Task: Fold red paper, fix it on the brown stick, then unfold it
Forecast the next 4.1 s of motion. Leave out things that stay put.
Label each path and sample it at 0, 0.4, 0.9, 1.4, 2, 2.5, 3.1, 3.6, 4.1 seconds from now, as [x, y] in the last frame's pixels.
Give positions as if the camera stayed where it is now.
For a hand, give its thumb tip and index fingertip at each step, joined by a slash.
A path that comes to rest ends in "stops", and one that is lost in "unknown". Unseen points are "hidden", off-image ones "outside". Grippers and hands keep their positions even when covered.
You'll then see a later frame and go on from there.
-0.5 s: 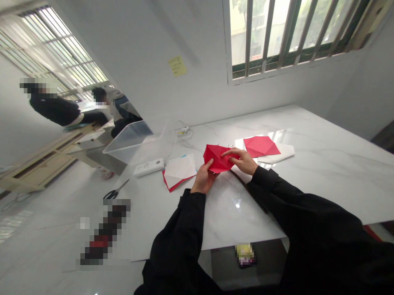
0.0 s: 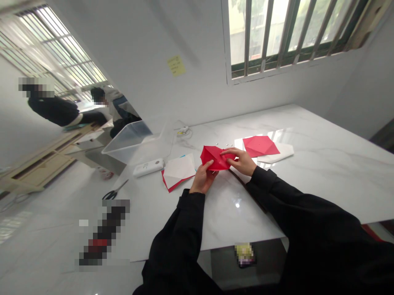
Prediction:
creased red paper sheet: [215, 158] [215, 158] [222, 161] [226, 156] [219, 156] [217, 155] [217, 154] [212, 159] [158, 150]
left hand: [214, 160]/[215, 157] [214, 159]/[214, 158] [221, 165]/[221, 161] [216, 162]/[207, 156] [212, 160]/[207, 152] [209, 158]/[205, 152] [206, 157]/[203, 149] [203, 155]/[209, 152] [174, 158]/[171, 146]
right hand: [229, 160]/[221, 156] [226, 160]/[221, 154] [227, 155]/[227, 155] [239, 141]/[239, 142] [231, 151]/[228, 139] [228, 156]/[223, 151] [227, 153]/[225, 144] [226, 157]/[226, 142] [227, 153]/[226, 146]

